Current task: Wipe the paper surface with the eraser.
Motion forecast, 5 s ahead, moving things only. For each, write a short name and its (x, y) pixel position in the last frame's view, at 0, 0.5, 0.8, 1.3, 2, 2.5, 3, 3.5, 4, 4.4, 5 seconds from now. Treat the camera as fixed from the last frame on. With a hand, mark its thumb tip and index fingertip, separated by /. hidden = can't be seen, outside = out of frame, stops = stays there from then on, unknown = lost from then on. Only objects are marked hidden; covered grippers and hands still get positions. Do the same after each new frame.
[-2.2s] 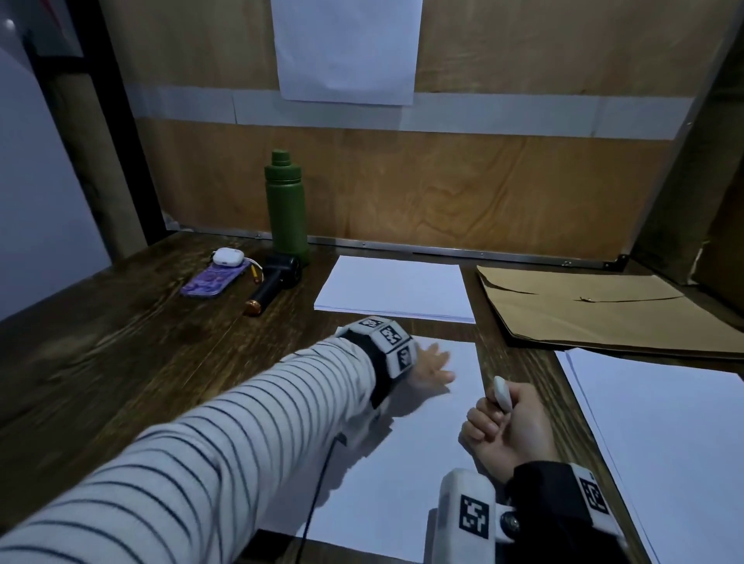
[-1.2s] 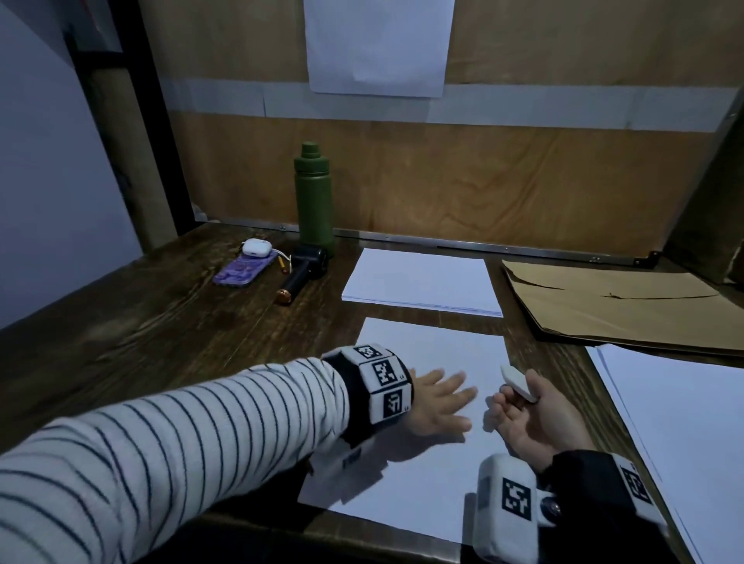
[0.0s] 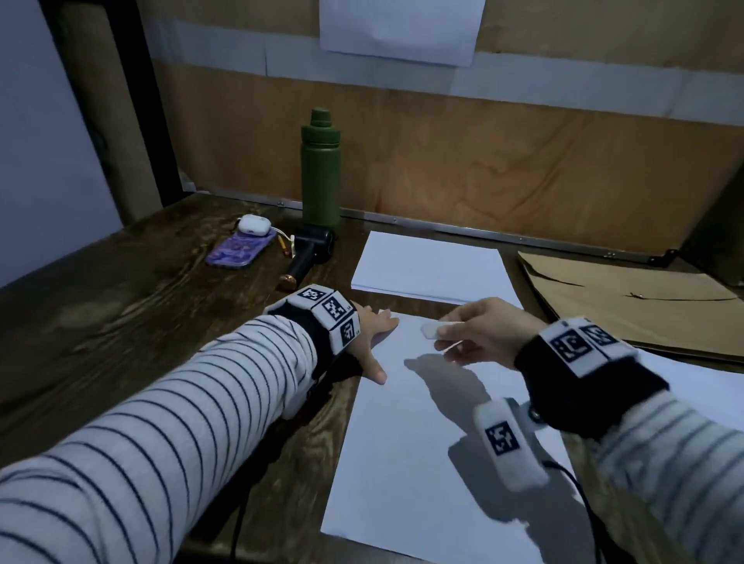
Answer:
white eraser: (436, 330) hidden hidden hidden (407, 363) (410, 354) (407, 333) (416, 325) (408, 325) (405, 327) (502, 343)
left hand: (385, 377)/(397, 313) (395, 370)/(393, 328) (400, 371)/(392, 322) (399, 377)/(397, 315) (395, 389)/(396, 313) (394, 390)/(395, 313) (394, 389)/(395, 312) (394, 390)/(395, 312) (393, 392)/(395, 313) (392, 395)/(394, 312) (394, 376)/(394, 313)
right hand: (435, 332)/(435, 335) (399, 335)/(409, 345) (398, 331)/(410, 341) (401, 340)/(411, 346) (398, 370)/(399, 373) (401, 352)/(403, 356) (403, 329)/(405, 329) (409, 323)/(413, 325) (402, 322)/(409, 331) (399, 327)/(403, 327) (496, 333)/(485, 351)

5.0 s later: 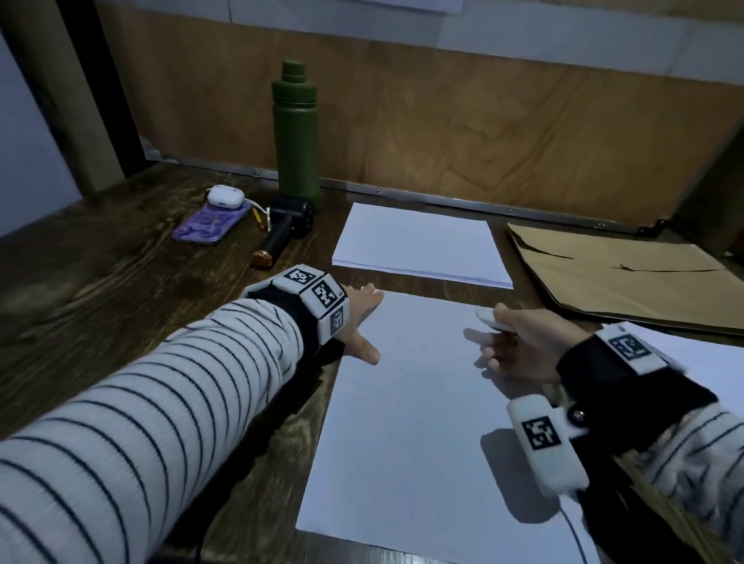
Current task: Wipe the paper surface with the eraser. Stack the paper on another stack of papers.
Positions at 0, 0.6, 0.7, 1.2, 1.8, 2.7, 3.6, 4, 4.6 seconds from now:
white eraser: (491, 319) (505, 323) (506, 324) (508, 324) (506, 323) (509, 324) (582, 317) (596, 252) (594, 307)
white sheet of paper: (437, 401) (437, 401) (437, 401) (437, 401) (437, 401) (437, 401) (451, 338) (476, 261) (472, 274)
left hand: (377, 355)/(377, 289) (368, 383)/(359, 328) (345, 351)/(320, 294) (400, 374)/(352, 336) (436, 357)/(439, 324) (363, 282)/(368, 273) (371, 226)/(382, 211) (314, 99)/(330, 61) (360, 268)/(361, 242)
right hand: (484, 308)/(473, 327) (507, 309)/(478, 338) (507, 311)/(478, 338) (510, 314)/(478, 343) (513, 313)/(482, 344) (516, 315)/(483, 343) (571, 314)/(574, 316) (549, 240)/(539, 209) (547, 289)/(521, 287)

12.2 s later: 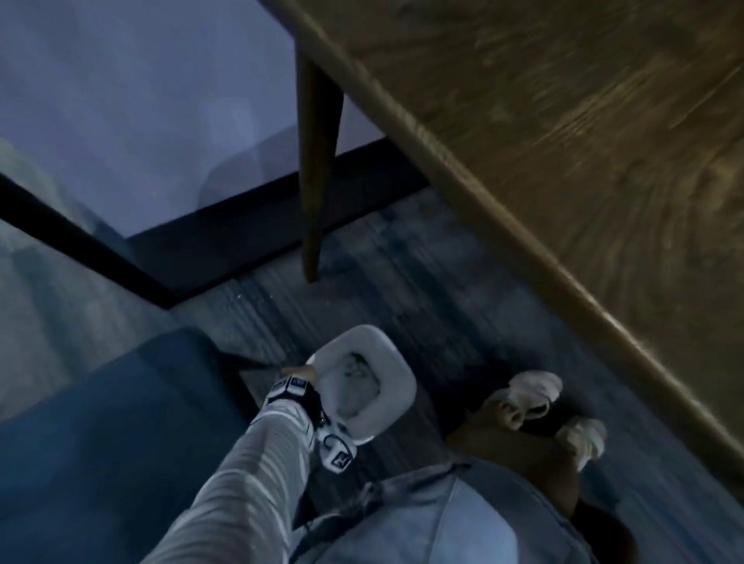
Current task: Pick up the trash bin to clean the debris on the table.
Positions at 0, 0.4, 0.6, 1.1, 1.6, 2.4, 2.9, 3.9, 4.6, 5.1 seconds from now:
white plastic trash bin: hidden hidden hidden (415, 293) (432, 359) (432, 381) (438, 391) (435, 431) (446, 435) (443, 423)

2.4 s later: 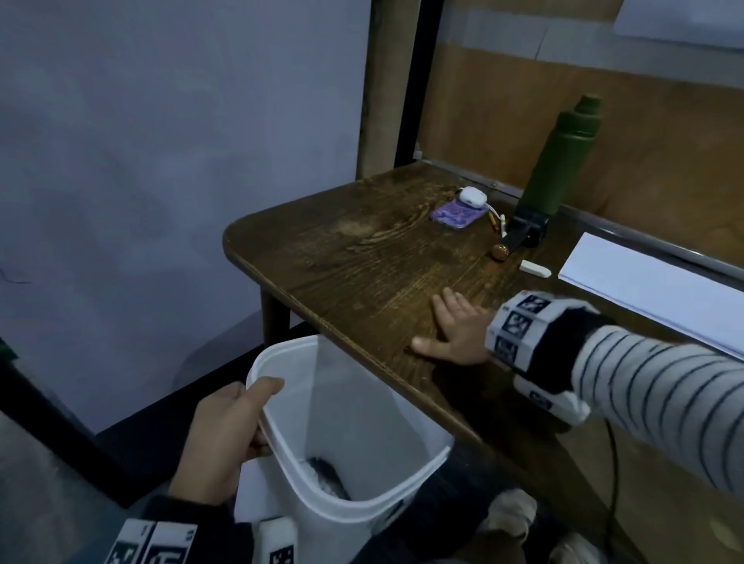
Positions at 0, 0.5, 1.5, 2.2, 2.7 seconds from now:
white plastic trash bin: (343, 444) (346, 448) (348, 473) (352, 472) (351, 467)
left hand: (281, 381)/(268, 400) (287, 389)/(272, 405) (297, 384)/(284, 401) (298, 389)/(283, 404) (299, 398)/(277, 419)
right hand: (410, 346)/(430, 299) (370, 383)/(380, 329) (345, 455)/(375, 385) (507, 352)/(549, 334) (496, 396)/(554, 358)

